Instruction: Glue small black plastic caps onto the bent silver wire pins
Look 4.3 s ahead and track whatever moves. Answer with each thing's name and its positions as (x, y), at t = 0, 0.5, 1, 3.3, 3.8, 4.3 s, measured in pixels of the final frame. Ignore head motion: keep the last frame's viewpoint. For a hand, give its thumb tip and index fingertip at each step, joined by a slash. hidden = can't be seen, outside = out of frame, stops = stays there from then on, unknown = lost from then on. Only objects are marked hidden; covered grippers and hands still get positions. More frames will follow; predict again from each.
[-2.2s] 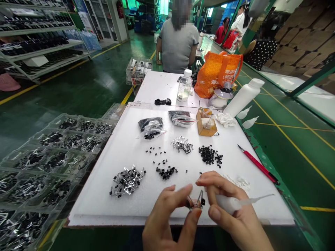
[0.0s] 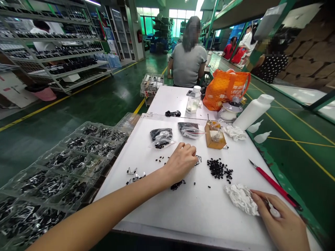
translucent glue bottle with long nozzle: (272, 209) (257, 213) (294, 226) (275, 208) (283, 216) outside
bent silver wire pin: hidden hidden (203, 150) hidden (191, 206) (210, 221)
crumpled white tissue: (243, 198) (227, 209) stops
left hand: (197, 165)/(199, 158) (200, 168)/(202, 161) (204, 152)/(209, 148) unknown
right hand: (253, 197)/(251, 195) (236, 201)/(235, 200) (303, 198)/(272, 189) (264, 199)/(251, 198) (274, 207)/(260, 203) outside/(254, 236)

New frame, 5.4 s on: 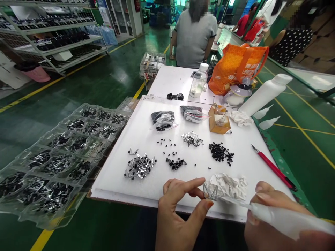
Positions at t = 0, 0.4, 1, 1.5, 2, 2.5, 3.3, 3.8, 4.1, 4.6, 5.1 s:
translucent glue bottle with long nozzle: (283, 221) (283, 221) (285, 224) (285, 222) (289, 223) (294, 224) (292, 224) (294, 213) (225, 164) (203, 164) (230, 171)
bent silver wire pin: (210, 194) (210, 193) (209, 193) (209, 193) (208, 192) (206, 190) (205, 189) (203, 188) (177, 175) (172, 177) (179, 178)
left hand: (206, 198)/(207, 181) (207, 198)/(206, 182) (205, 196)/(204, 181) (206, 195)/(204, 180) (205, 194)/(202, 180) (204, 190)/(198, 178) (204, 189)/(199, 178) (200, 188)/(196, 177) (177, 177)/(171, 166) (170, 176)/(167, 166) (179, 177)/(176, 167)
right hand: (321, 243)/(260, 205) (323, 242)/(261, 206) (329, 242)/(255, 204) (330, 239)/(258, 202) unknown

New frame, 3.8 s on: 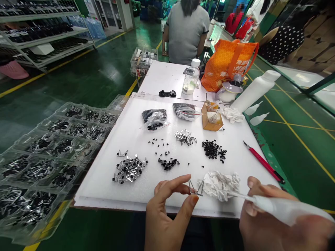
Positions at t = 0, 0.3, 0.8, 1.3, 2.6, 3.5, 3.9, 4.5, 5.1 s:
translucent glue bottle with long nozzle: (285, 211) (218, 162) (196, 163) (222, 170) (233, 190) (224, 196) (224, 199) (225, 199) (222, 194)
bent silver wire pin: (196, 190) (169, 178) (163, 180) (170, 181) (187, 186) (198, 188) (202, 193) stops
small black plastic cap: hidden hidden hidden (202, 168) (219, 186) (204, 191) (203, 197) (203, 197) (201, 193)
left hand: (193, 190)/(189, 179) (168, 180)/(162, 168) (161, 180)/(158, 168) (170, 179)/(168, 168) (187, 186)/(187, 182) (198, 192)/(197, 194) (201, 196)/(203, 199) (202, 199)/(205, 197) (203, 196)/(204, 196)
right hand: (305, 210)/(261, 192) (209, 162)/(208, 156) (189, 165)/(188, 165) (209, 164)/(203, 165) (217, 186)/(217, 185) (203, 191)/(206, 193) (201, 195)/(204, 199) (202, 192)/(205, 197) (202, 190)/(207, 187)

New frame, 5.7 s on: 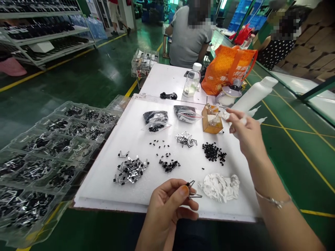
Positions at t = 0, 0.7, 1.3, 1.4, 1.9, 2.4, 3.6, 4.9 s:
translucent glue bottle with long nozzle: (238, 124) (261, 126) (255, 204) (262, 196) (239, 118) (218, 199) (224, 201) (236, 190)
bent silver wire pin: (193, 192) (182, 198) (185, 192) (185, 192) (181, 191) (185, 189) (194, 200) (184, 188)
small black plastic cap: (187, 185) (176, 189) (182, 188) (181, 187) (177, 186) (181, 184) (193, 201) (178, 183)
thin metal needle tool: (219, 112) (234, 115) (207, 189) (214, 180) (220, 115) (216, 116) stops
left hand: (194, 182)/(188, 187) (184, 186)/(178, 193) (186, 188)/(181, 191) (185, 187)/(181, 190) (180, 185)/(175, 188) (186, 183)/(181, 186) (193, 198)/(200, 186) (186, 183)/(182, 173)
right hand: (228, 115)/(224, 113) (246, 112)/(240, 114) (251, 183)/(241, 184) (258, 169)/(249, 172) (228, 112)/(228, 111) (194, 192)/(190, 193) (204, 187)/(200, 191) (221, 178)/(213, 174)

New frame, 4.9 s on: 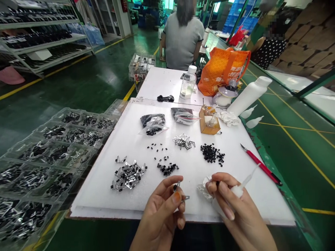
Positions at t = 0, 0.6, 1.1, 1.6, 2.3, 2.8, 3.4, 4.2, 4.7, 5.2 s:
translucent glue bottle with long nozzle: (234, 192) (231, 198) (227, 201) (226, 208) (226, 209) (227, 209) (225, 210) (228, 118) (258, 180) (263, 173)
bent silver wire pin: (181, 193) (183, 188) (185, 189) (193, 193) (199, 198) (200, 197) (196, 196) (177, 186) (182, 190) (184, 189)
small black plastic cap: (175, 188) (176, 186) (178, 187) (187, 196) (194, 203) (192, 200) (191, 197) (170, 188) (175, 192) (177, 192)
small black plastic cap: (217, 184) (218, 187) (214, 188) (205, 198) (203, 197) (203, 196) (201, 194) (184, 186) (189, 190) (191, 190)
thin metal needle tool: (212, 119) (212, 119) (212, 119) (212, 119) (212, 119) (212, 119) (212, 119) (212, 115) (209, 181) (231, 161)
left hand: (183, 188)/(180, 178) (188, 184)/(178, 173) (190, 188)/(179, 174) (189, 198)/(187, 182) (191, 201)/(198, 188) (192, 202)/(200, 192) (192, 198)/(193, 185) (176, 186)/(169, 176) (182, 190)/(175, 183) (184, 190)/(178, 182)
right hand: (219, 181)/(212, 177) (219, 185)/(215, 182) (214, 187)/(212, 186) (204, 200)/(206, 201) (203, 198)/(205, 200) (202, 196)/(209, 193) (202, 199)/(209, 185) (213, 113)/(213, 118) (260, 153)/(245, 163) (264, 147)/(250, 152)

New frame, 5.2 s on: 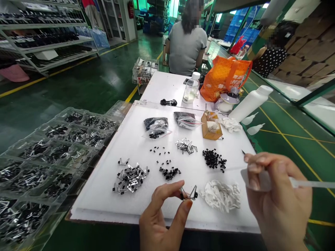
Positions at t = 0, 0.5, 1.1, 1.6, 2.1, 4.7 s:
translucent glue bottle with long nozzle: (267, 181) (237, 133) (231, 208) (229, 207) (227, 207) (287, 209)
bent silver wire pin: (188, 195) (197, 201) (209, 210) (211, 208) (207, 209) hidden
small black plastic cap: (196, 195) (202, 201) (211, 208) (214, 206) (210, 205) hidden
thin metal needle tool: (238, 168) (214, 125) (214, 125) (214, 125) (214, 125) hidden
right hand: (268, 155)/(254, 160) (217, 129)/(218, 122) (206, 214)/(203, 209) (205, 214)/(204, 212) (207, 212)/(201, 204) (282, 198)/(268, 183)

